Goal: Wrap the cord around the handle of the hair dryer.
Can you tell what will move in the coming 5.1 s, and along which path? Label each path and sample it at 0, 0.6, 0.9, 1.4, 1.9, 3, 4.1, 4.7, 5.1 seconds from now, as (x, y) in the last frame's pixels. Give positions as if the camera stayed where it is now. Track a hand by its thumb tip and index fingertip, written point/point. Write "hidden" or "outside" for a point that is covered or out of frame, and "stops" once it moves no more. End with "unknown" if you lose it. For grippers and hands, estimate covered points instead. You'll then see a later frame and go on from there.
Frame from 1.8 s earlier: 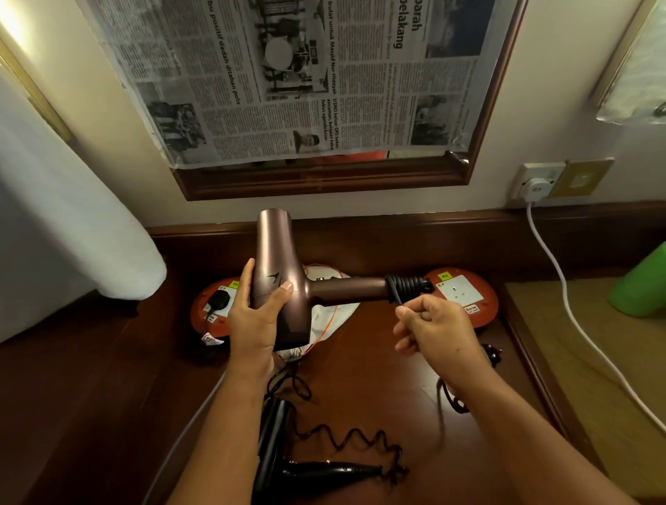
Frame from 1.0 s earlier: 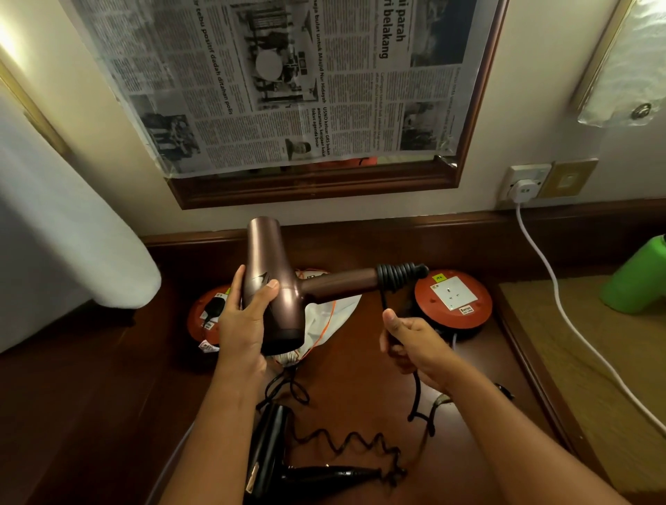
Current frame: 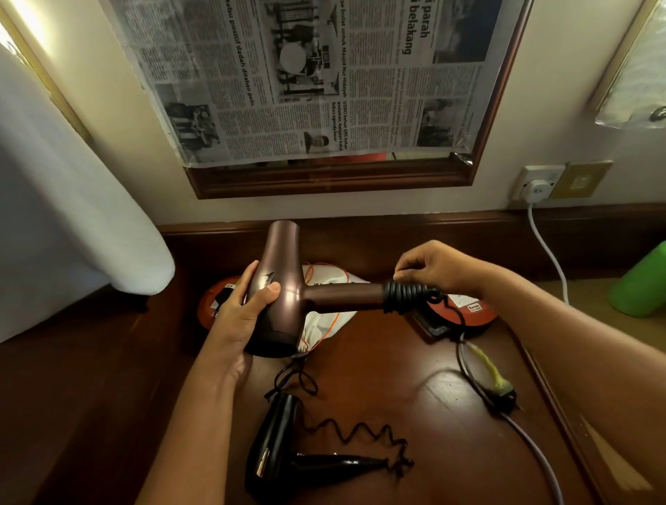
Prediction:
bronze hair dryer: (292, 297) (300, 301) (303, 295) (303, 283) (295, 281) (292, 281) (315, 273) (318, 262) (319, 262)
left hand: (284, 286)/(261, 256) (297, 289)/(271, 257) (304, 283)/(268, 251) (299, 275)/(262, 248) (288, 270)/(247, 250) (282, 269)/(255, 250) (312, 260)/(281, 228) (315, 253)/(274, 224) (314, 254)/(272, 227)
right hand: (394, 277)/(394, 283) (392, 275)/(396, 275) (398, 272)/(397, 275) (405, 284)/(394, 283) (396, 291)/(394, 316) (391, 288)/(394, 306) (410, 257)/(412, 266) (420, 262)/(412, 269) (410, 274)/(409, 306)

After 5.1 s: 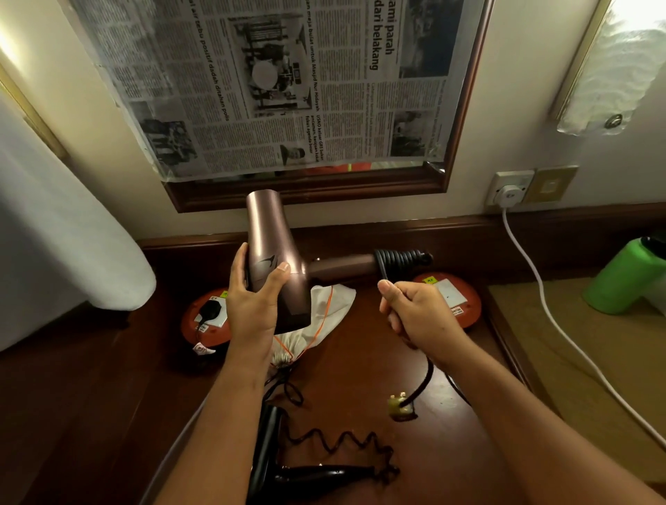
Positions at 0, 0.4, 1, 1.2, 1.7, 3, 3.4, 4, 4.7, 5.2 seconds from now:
bronze hair dryer: (292, 272) (287, 278) (283, 282) (282, 286) (280, 299) (299, 287) (298, 285) (293, 279) (289, 282) (313, 284)
left hand: (287, 264)/(246, 239) (277, 267)/(241, 248) (270, 269)/(248, 253) (268, 272)/(247, 253) (265, 287)/(261, 258) (297, 278)/(257, 245) (295, 277)/(254, 248) (288, 269)/(251, 247) (281, 271)/(271, 246) (308, 278)/(289, 233)
right hand: (381, 281)/(381, 313) (385, 297)/(384, 332) (381, 303)/(381, 333) (382, 301)/(389, 325) (387, 300)/(392, 303) (390, 279)/(385, 288) (393, 294)/(381, 297) (388, 314)/(371, 325) (385, 308)/(387, 315) (398, 299)/(401, 310)

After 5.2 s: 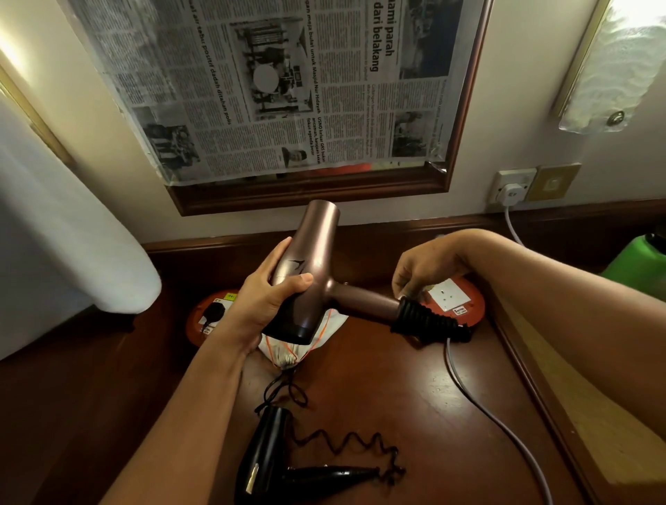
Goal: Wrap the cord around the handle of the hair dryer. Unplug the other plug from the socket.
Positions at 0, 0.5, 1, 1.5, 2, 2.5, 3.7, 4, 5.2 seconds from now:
bronze hair dryer: (316, 285) (332, 292) (342, 304) (350, 309) (351, 330) (361, 374) (362, 365) (362, 366) (349, 370)
left hand: (312, 279)/(292, 235) (342, 294)/(307, 246) (350, 305)/(311, 267) (354, 311)/(319, 269) (357, 330)/(322, 299) (364, 378)/(335, 352) (365, 363)/(344, 347) (365, 369)/(342, 349) (300, 375)/(289, 360)
right hand: (402, 299)/(404, 310) (404, 302)/(402, 309) (414, 305)/(408, 310) (407, 321)/(401, 321) (404, 358)/(409, 339) (396, 397)/(409, 380) (416, 398)/(410, 382) (413, 400)/(409, 380) (338, 368)/(344, 346)

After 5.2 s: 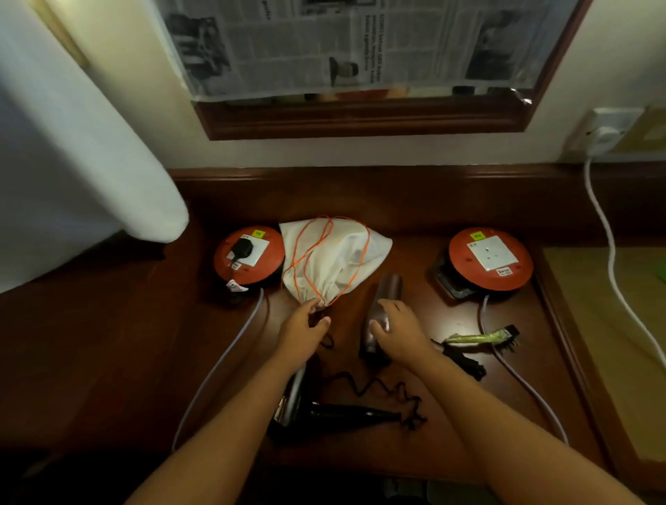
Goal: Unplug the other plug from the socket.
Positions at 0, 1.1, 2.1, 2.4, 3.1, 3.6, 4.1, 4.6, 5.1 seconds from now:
black plug: (242, 248) (241, 247) (247, 248) (247, 248) (246, 248) (244, 249) (244, 248) (245, 248) (252, 232)
left hand: (331, 321)/(320, 304) (241, 255)/(237, 236) (241, 252)/(241, 241) (241, 253)/(241, 241) (239, 253)/(239, 236) (230, 261)/(232, 239) stops
right hand: (371, 319)/(378, 297) (253, 261)/(258, 243) (251, 257)/(259, 245) (250, 258)/(259, 243) (242, 254)/(258, 239) (238, 260)/(243, 234) (238, 257)/(241, 240) (237, 257)/(240, 240) (242, 241)/(252, 225)

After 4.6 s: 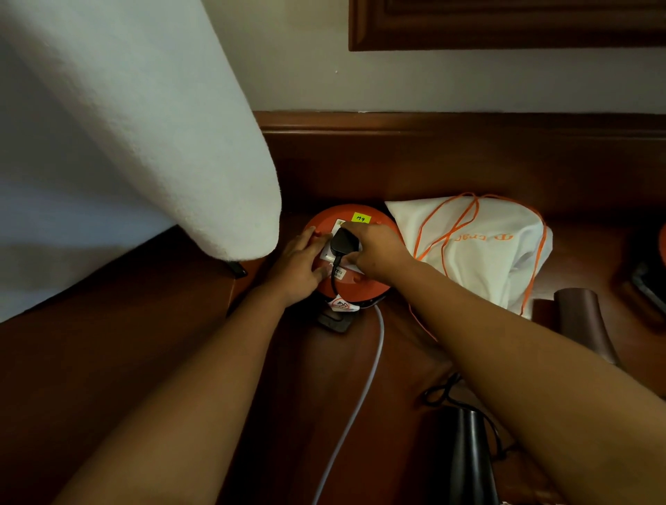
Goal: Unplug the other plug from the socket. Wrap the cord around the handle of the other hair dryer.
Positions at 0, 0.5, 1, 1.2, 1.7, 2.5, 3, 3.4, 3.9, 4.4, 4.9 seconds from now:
black hair dryer: (471, 465) (471, 465) (471, 465) (471, 465) (471, 465) (456, 475) (479, 485) outside outside (401, 446) (433, 369)
black plug: (344, 242) (360, 219) (403, 234) (426, 291) (430, 386) (436, 394) stops
left hand: (328, 264)/(327, 229) (325, 264)/(327, 229) (329, 265)/(329, 240) (356, 295)/(359, 279) (431, 420)/(416, 388) (484, 501)/(442, 465) outside/(479, 482) outside/(465, 489) outside outside outside/(639, 400)
right hand: (342, 260)/(341, 231) (356, 237)/(363, 209) (399, 255)/(407, 215) (427, 317)/(423, 273) (447, 421)/(444, 349) outside/(547, 495) outside outside outside outside outside

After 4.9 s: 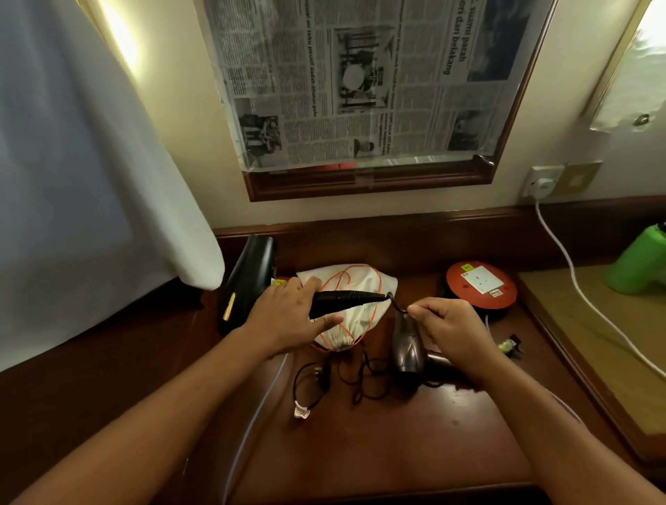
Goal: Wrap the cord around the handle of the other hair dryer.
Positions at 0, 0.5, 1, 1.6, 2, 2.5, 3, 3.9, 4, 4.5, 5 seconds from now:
black hair dryer: (260, 291) (317, 277) (338, 261) (309, 231) (293, 244) (297, 240) (312, 231) (282, 217) (280, 220) (283, 241) (292, 243)
left hand: (343, 315)/(318, 287) (402, 276)/(369, 270) (425, 274)/(392, 271) (400, 253)/(360, 248) (385, 248)/(348, 252) (386, 229)/(345, 234) (408, 223)/(367, 241) (386, 236)/(344, 228) (384, 238)/(342, 230) (385, 235)/(341, 239) (392, 232)/(347, 236)
right hand: (411, 306)/(403, 317) (441, 284)/(433, 298) (445, 286)/(455, 292) (424, 228)/(426, 234) (414, 235)/(410, 236) (423, 259)/(414, 242) (418, 253)/(411, 265) (412, 192)/(416, 200) (410, 194)/(411, 201) (418, 223)/(414, 230) (426, 247)/(411, 272)

